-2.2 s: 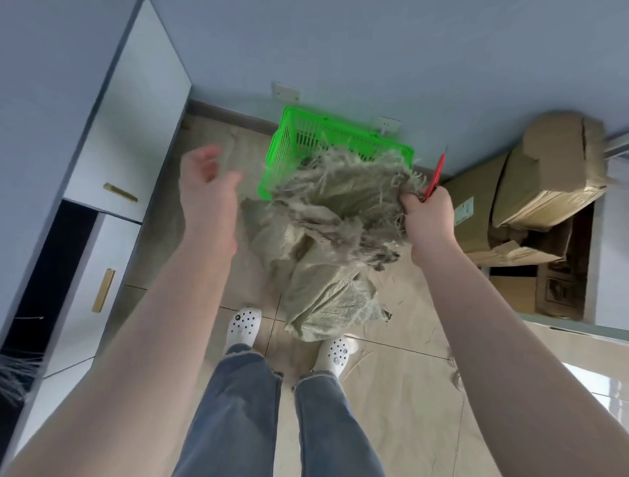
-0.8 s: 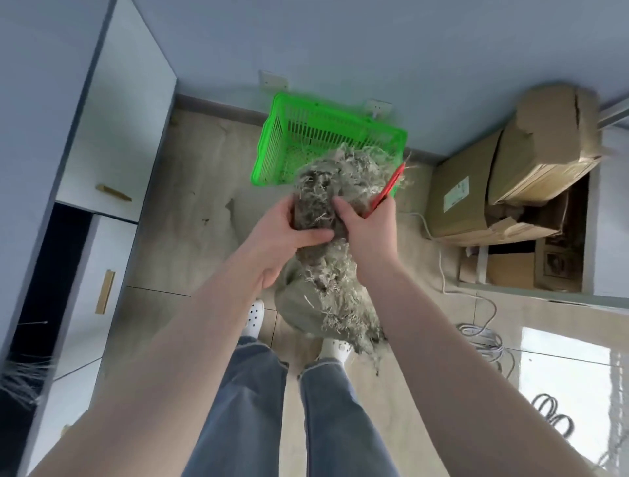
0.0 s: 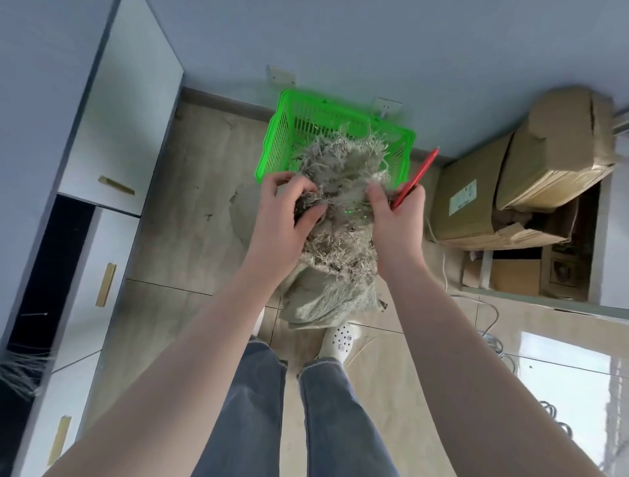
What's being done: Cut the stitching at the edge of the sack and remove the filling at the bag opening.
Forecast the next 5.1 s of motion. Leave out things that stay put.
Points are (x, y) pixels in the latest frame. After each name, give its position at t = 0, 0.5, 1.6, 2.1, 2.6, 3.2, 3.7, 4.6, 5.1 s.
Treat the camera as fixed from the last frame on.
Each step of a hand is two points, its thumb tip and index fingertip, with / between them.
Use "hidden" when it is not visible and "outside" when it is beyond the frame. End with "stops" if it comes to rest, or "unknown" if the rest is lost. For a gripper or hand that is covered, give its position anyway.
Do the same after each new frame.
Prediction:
frayed grey-green woven sack: (329, 226) (322, 251) (308, 251) (302, 253) (306, 248) (310, 251) (320, 246) (341, 234) (339, 240)
red utility knife: (415, 180) (404, 178) (335, 250) (331, 243) (340, 227) (458, 153) (374, 183) (404, 169) (411, 180)
left hand: (321, 204)/(313, 191) (329, 224)/(303, 201) (305, 218)/(298, 205) (306, 218)/(297, 201) (318, 212)/(327, 220) (285, 228)/(284, 231) (310, 198)/(321, 176) (357, 226)/(321, 179) (333, 217)/(326, 212)
right hand: (371, 178)/(387, 193) (363, 188)/(383, 196) (342, 259)/(342, 287) (337, 246)/(336, 273) (344, 227)/(344, 253) (442, 159)/(441, 185) (346, 199)/(356, 198) (352, 184)/(373, 179) (358, 189)/(378, 188)

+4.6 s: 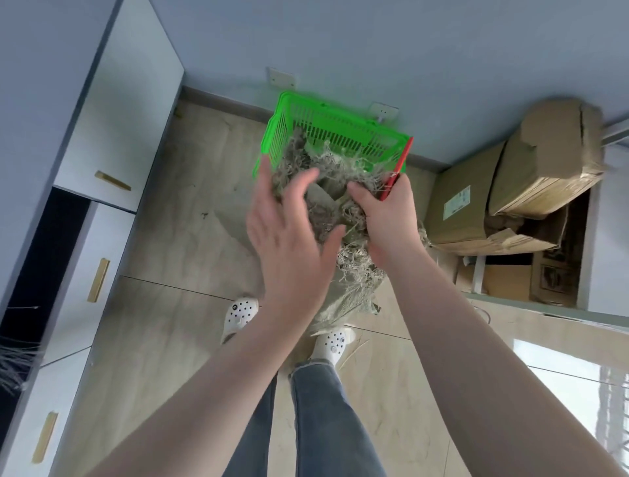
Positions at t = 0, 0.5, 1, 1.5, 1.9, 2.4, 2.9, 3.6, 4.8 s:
frayed grey-green woven sack: (334, 231) (333, 237) (320, 247) (311, 239) (315, 242) (313, 237) (316, 237) (320, 240) (321, 237)
red utility knife: (397, 169) (403, 180) (404, 189) (345, 235) (347, 237) (339, 219) (356, 205) (372, 177) (407, 180)
left hand: (349, 222)/(315, 176) (327, 214)/(320, 210) (316, 213)/(311, 215) (308, 207)/(307, 202) (307, 203)/(306, 202) (316, 214)/(329, 201) (326, 205)/(325, 218) (317, 190)/(311, 213) (294, 205)/(299, 222)
right hand: (346, 182)/(367, 178) (351, 187)/(371, 187) (363, 212)/(385, 204) (350, 250)/(356, 269) (352, 252)/(357, 267) (342, 216)/(347, 244) (360, 204)/(359, 229) (328, 204)/(353, 198) (358, 193)/(380, 189)

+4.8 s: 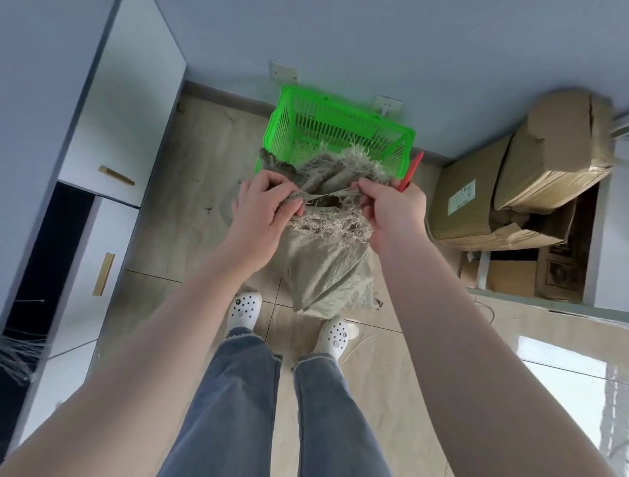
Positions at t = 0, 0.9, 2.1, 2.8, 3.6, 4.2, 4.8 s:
frayed grey-green woven sack: (322, 231) (306, 227) (318, 233) (324, 230) (330, 237) (333, 240) (342, 251)
red utility knife: (410, 173) (331, 202) (363, 174) (429, 188) (426, 215) (451, 213) (470, 212)
left hand: (295, 199)/(300, 216) (286, 180)/(293, 199) (305, 173)/(323, 174) (274, 232)/(279, 232) (301, 200)/(303, 240) (331, 196)/(335, 213) (341, 227)/(327, 219)
right hand: (360, 187)/(382, 183) (334, 208)/(338, 235) (353, 213)/(356, 195) (393, 197)/(393, 199) (397, 209)/(381, 204) (390, 213)/(403, 218) (412, 206)/(441, 217)

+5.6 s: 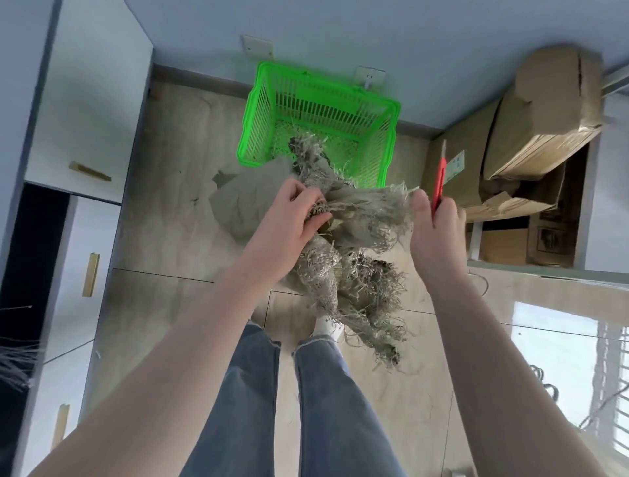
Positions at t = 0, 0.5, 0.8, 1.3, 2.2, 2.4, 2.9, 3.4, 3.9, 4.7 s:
frayed grey-green woven sack: (324, 236) (313, 240) (312, 241) (307, 236) (301, 225) (302, 237) (321, 226) (331, 224) (323, 230) (325, 230)
red utility knife: (439, 184) (349, 242) (339, 228) (334, 232) (371, 177) (379, 134) (470, 186) (451, 191) (489, 195) (356, 234)
left hand: (326, 214)/(319, 204) (326, 223)/(314, 202) (324, 222)/(313, 203) (318, 209)/(302, 192) (298, 197)/(302, 206) (294, 225)/(298, 240) (227, 165)/(243, 172) (369, 256)/(313, 198) (315, 227)/(316, 219) (324, 217)/(317, 216)
right hand: (416, 191)/(416, 214) (355, 250)/(354, 289) (343, 234)/(341, 271) (338, 239)/(339, 272) (372, 184)/(364, 216) (386, 134)/(376, 164) (433, 191)/(441, 197) (415, 188)/(409, 189) (415, 192)/(452, 210) (362, 245)/(361, 278)

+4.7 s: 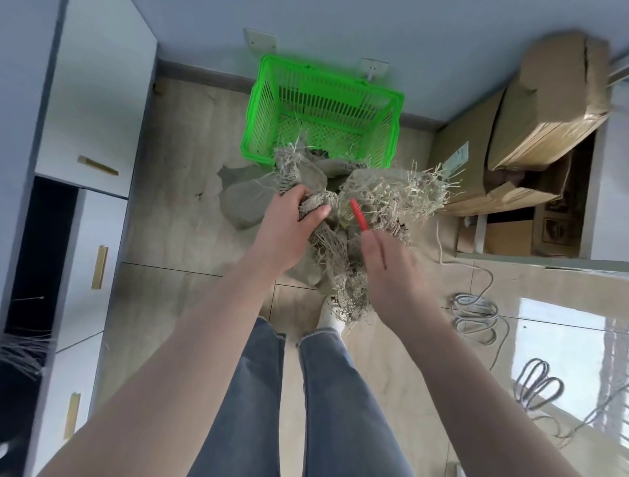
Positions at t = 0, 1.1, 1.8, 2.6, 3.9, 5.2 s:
frayed grey-green woven sack: (329, 216) (323, 212) (315, 207) (318, 205) (330, 215) (335, 216)
red utility knife: (360, 217) (357, 202) (358, 194) (444, 186) (426, 177) (447, 174)
left hand: (328, 203)/(321, 202) (345, 198)/(350, 200) (335, 191)/(346, 191) (268, 178)/(285, 175) (329, 200)/(319, 200) (324, 189)/(333, 186)
right hand: (365, 229)/(364, 261) (363, 199)/(358, 227) (361, 202)/(356, 228) (400, 187)/(417, 199) (367, 197)/(407, 200) (396, 190)/(417, 189)

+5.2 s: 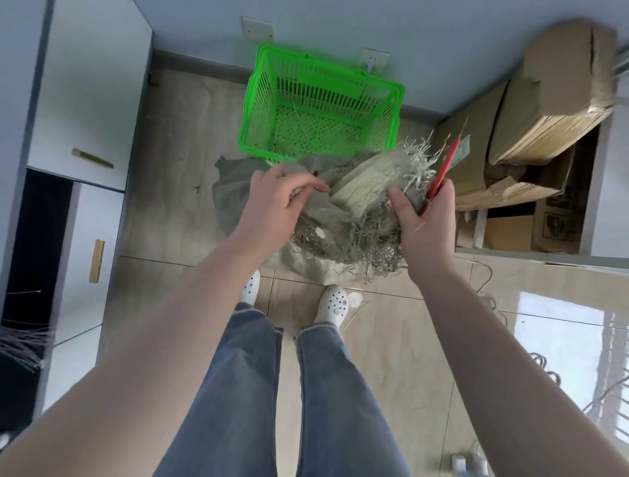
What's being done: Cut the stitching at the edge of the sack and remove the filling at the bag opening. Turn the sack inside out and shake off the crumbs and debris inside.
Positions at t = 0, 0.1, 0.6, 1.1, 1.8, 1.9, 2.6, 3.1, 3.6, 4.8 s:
frayed grey-green woven sack: (329, 211) (330, 213) (321, 204) (317, 204) (318, 210) (321, 212) (321, 219) (322, 204) (285, 185) outside
red utility knife: (443, 169) (439, 171) (390, 199) (365, 188) (433, 183) (438, 201) (437, 189) (410, 156) outside outside
left hand: (318, 185)/(327, 181) (342, 206)/(331, 197) (324, 193)/(313, 194) (335, 208)/(324, 210) (294, 188)/(272, 208) (293, 201)/(275, 216) (302, 221)/(290, 218) (301, 197)/(337, 171) (276, 95)/(292, 35) outside
right hand: (392, 185)/(413, 184) (388, 183)/(407, 180) (397, 208)/(391, 237) (366, 205)/(374, 222) (383, 195)/(408, 200) (388, 208)/(410, 214) (393, 225)/(415, 211) (344, 193)/(371, 171) (339, 81)/(402, 37) outside

